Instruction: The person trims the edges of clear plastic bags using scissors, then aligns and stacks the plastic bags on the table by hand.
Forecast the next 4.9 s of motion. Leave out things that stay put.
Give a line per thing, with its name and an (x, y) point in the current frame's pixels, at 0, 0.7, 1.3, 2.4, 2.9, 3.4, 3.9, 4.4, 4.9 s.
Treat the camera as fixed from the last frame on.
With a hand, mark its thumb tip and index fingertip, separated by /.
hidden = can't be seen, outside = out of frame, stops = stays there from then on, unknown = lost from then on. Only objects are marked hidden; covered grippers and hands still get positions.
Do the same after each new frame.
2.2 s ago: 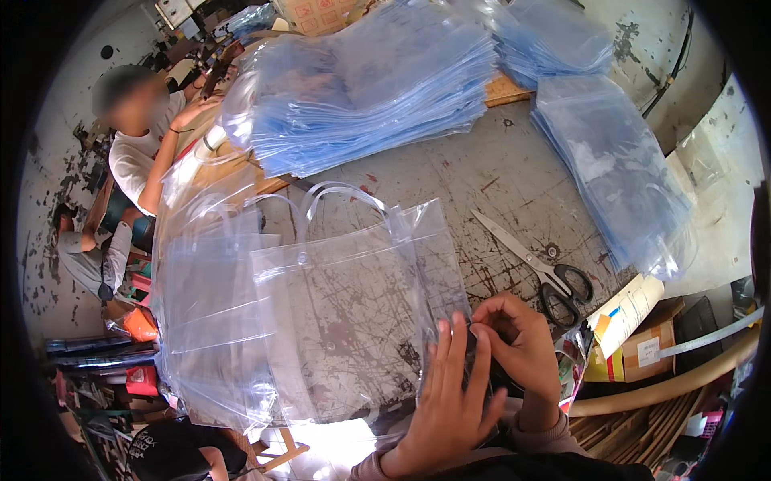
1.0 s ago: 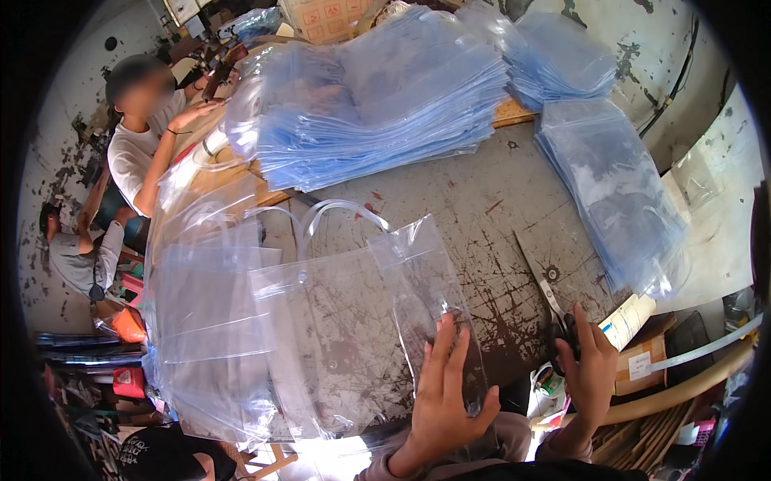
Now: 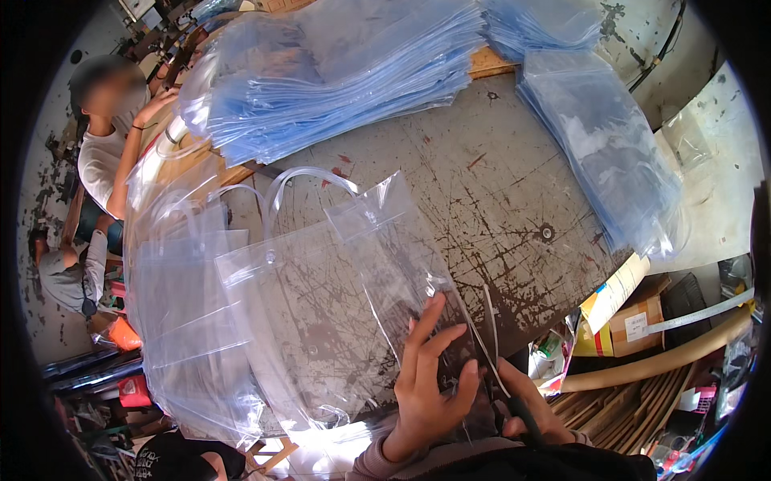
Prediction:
black-handled scissors: (498, 375) (495, 368) (502, 368) (506, 361) (504, 360) (507, 362) (501, 366) (506, 364) (515, 359)
clear plastic bag with handles: (343, 319) (350, 317) (352, 315) (360, 317) (357, 319) (360, 323) (355, 322) (368, 324) (374, 321)
left hand: (470, 360)/(457, 329) (482, 371)/(474, 334) (493, 371)/(481, 332) (503, 378)/(489, 336) (507, 379)/(488, 335) (515, 387)/(487, 341) (492, 373)/(485, 331) (503, 381)/(493, 338) (516, 388)/(499, 333)
right hand: (504, 437)/(479, 380) (471, 434)/(483, 371) (486, 431)/(489, 369) (499, 421)/(497, 362) (498, 420)/(497, 359) (497, 422)/(499, 360) (488, 431)/(493, 360) (486, 424)/(494, 357) (500, 419)/(505, 356)

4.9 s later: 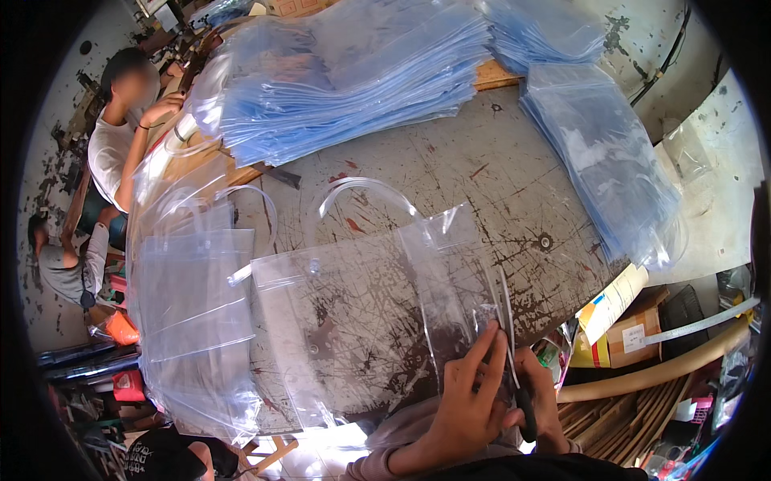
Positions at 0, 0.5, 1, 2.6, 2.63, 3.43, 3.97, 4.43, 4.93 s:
black-handled scissors: (513, 364) (515, 360) (519, 358) (497, 361) (497, 361) (554, 274) (542, 250) (547, 255) (547, 255)
left hand: (513, 392)/(498, 337) (512, 397)/(504, 341) (518, 398)/(505, 342) (471, 379)/(467, 338) (471, 379)/(467, 339) (510, 383)/(460, 324) (482, 386)/(471, 328) (480, 388)/(471, 326) (492, 387)/(482, 330)
right hand: (497, 423)/(503, 362) (509, 421)/(503, 359) (506, 418)/(509, 354) (463, 426)/(494, 365) (462, 425)/(493, 365) (545, 326)/(572, 279) (553, 294)/(563, 258) (498, 342)/(488, 323) (493, 318)/(494, 300)

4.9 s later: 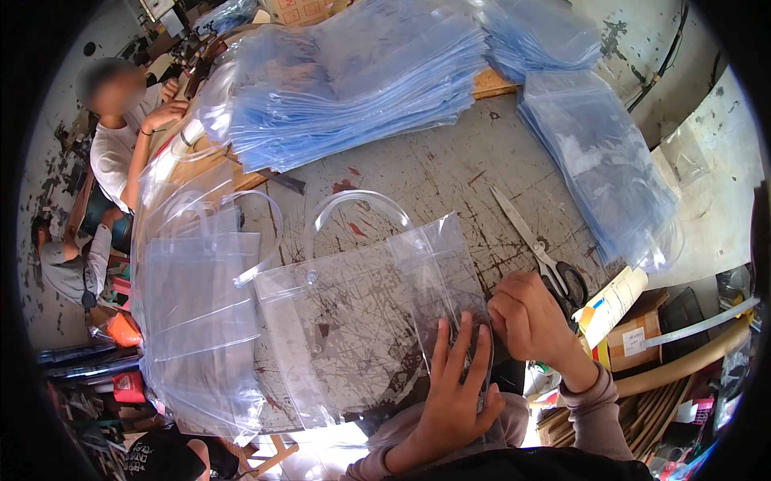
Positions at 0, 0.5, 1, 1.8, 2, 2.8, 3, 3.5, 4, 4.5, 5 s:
clear plastic bag with handles: (371, 327) (374, 332) (381, 332) (361, 360) (361, 365) (372, 360) (370, 361) (368, 362) (369, 355) stops
left hand: (492, 386)/(481, 330) (485, 392)/(485, 339) (498, 392)/(491, 338) (392, 397)/(399, 332) (428, 286)/(428, 225) (448, 299)/(462, 287) (450, 300)/(460, 281) (445, 292)/(447, 283) (432, 258)/(435, 252) (429, 260)/(431, 254) (429, 263)/(431, 258)
right hand: (493, 318)/(493, 301) (568, 156)/(573, 147) (539, 312)/(538, 250) (474, 327)/(467, 304) (470, 350)/(445, 306) (470, 323)/(471, 302) (473, 329)/(475, 309) (470, 320)/(490, 275) (556, 275)/(582, 232) (516, 297)/(515, 268) (557, 275)/(558, 282)

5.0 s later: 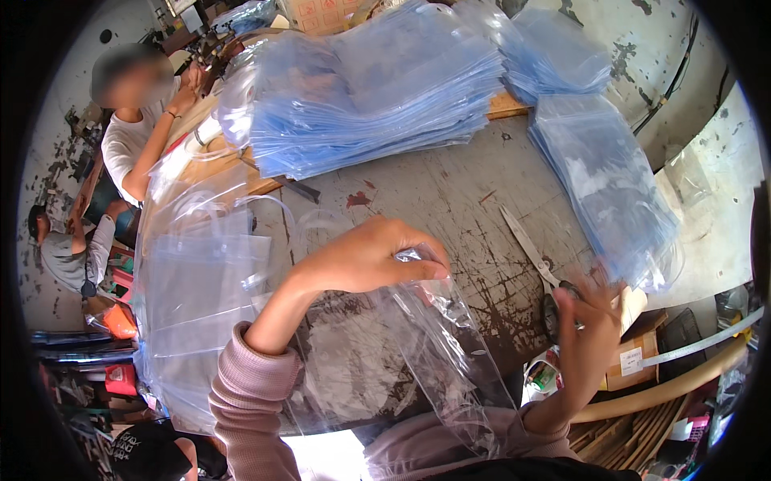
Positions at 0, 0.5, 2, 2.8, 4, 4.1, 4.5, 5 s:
black-handled scissors: (546, 273) (546, 273) (554, 363) (515, 387) (505, 366) stops
clear plastic bag with handles: (378, 358) (378, 358) (392, 373) (401, 382) (402, 367) (402, 365) (400, 367) (404, 375)
left hand: (441, 277)/(442, 272) (444, 274)/(441, 272) (453, 330)/(456, 315) (466, 319)/(443, 305) (447, 307)/(433, 291) (448, 309)/(436, 292) (445, 314)/(434, 298) (445, 325)/(440, 307)
right hand: (561, 293)/(562, 300) (535, 305)/(548, 289) (537, 435)/(526, 358) (507, 453)/(496, 391) (505, 437)/(489, 372) (498, 434)/(489, 371) (489, 436)/(487, 371) (490, 431)/(492, 369)

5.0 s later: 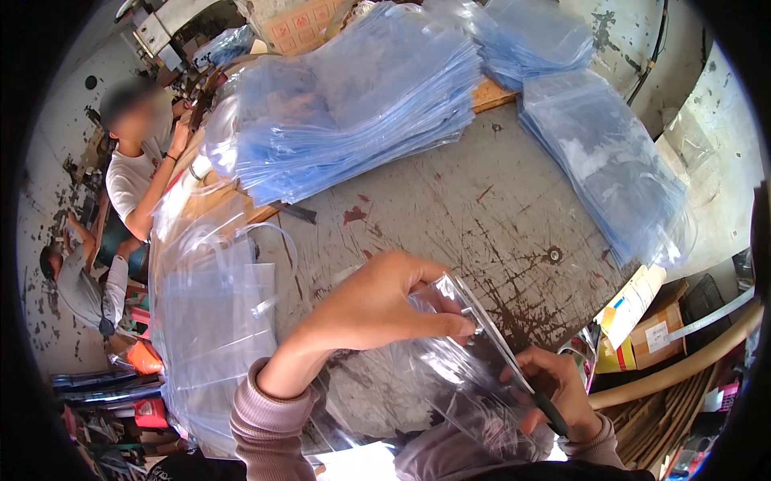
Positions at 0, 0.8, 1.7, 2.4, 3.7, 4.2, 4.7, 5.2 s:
black-handled scissors: (517, 368) (520, 350) (646, 290) (581, 255) (579, 242) (603, 318) (549, 341) (537, 335)
clear plastic bag with handles: (416, 387) (422, 397) (435, 357) (457, 360) (452, 339) (457, 396) (444, 416) (442, 413)
left hand: (452, 332)/(445, 314) (480, 343)/(460, 324) (437, 232)/(435, 207) (467, 254)/(466, 248) (442, 228)/(428, 214) (471, 282)/(473, 273) (493, 324)/(492, 306) (499, 325)/(497, 303)
right hand: (511, 434)/(508, 369) (520, 428)/(508, 350) (622, 322)/(636, 283) (589, 296)/(603, 260) (592, 272)/(598, 248) (589, 402)/(578, 283) (545, 436)/(521, 334) (531, 434)/(515, 329)

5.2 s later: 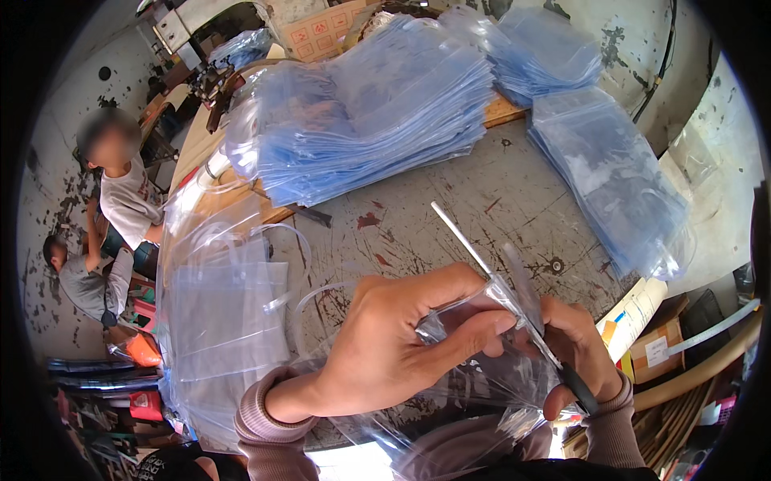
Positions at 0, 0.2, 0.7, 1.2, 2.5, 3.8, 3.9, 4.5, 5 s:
black-handled scissors: (536, 337) (536, 330) (534, 336) (526, 328) (570, 222) stops
clear plastic bag with handles: (448, 403) (450, 401) (448, 405) (445, 403) (435, 333) (497, 303) (497, 303) (650, 195) (623, 181)
left hand: (501, 324)/(500, 304) (495, 318)/(497, 298) (502, 333)/(508, 309) (497, 332)/(501, 314) (401, 454)/(364, 418) (445, 413)/(460, 367) (444, 413)/(459, 366) (485, 425)/(484, 393) (492, 430)/(507, 413)
right hand: (528, 431)/(515, 332) (537, 421)/(515, 330) (524, 421)/(516, 338) (516, 411)/(514, 331) (564, 316)/(569, 292) (568, 316)/(583, 289) (568, 317)/(584, 288) unknown

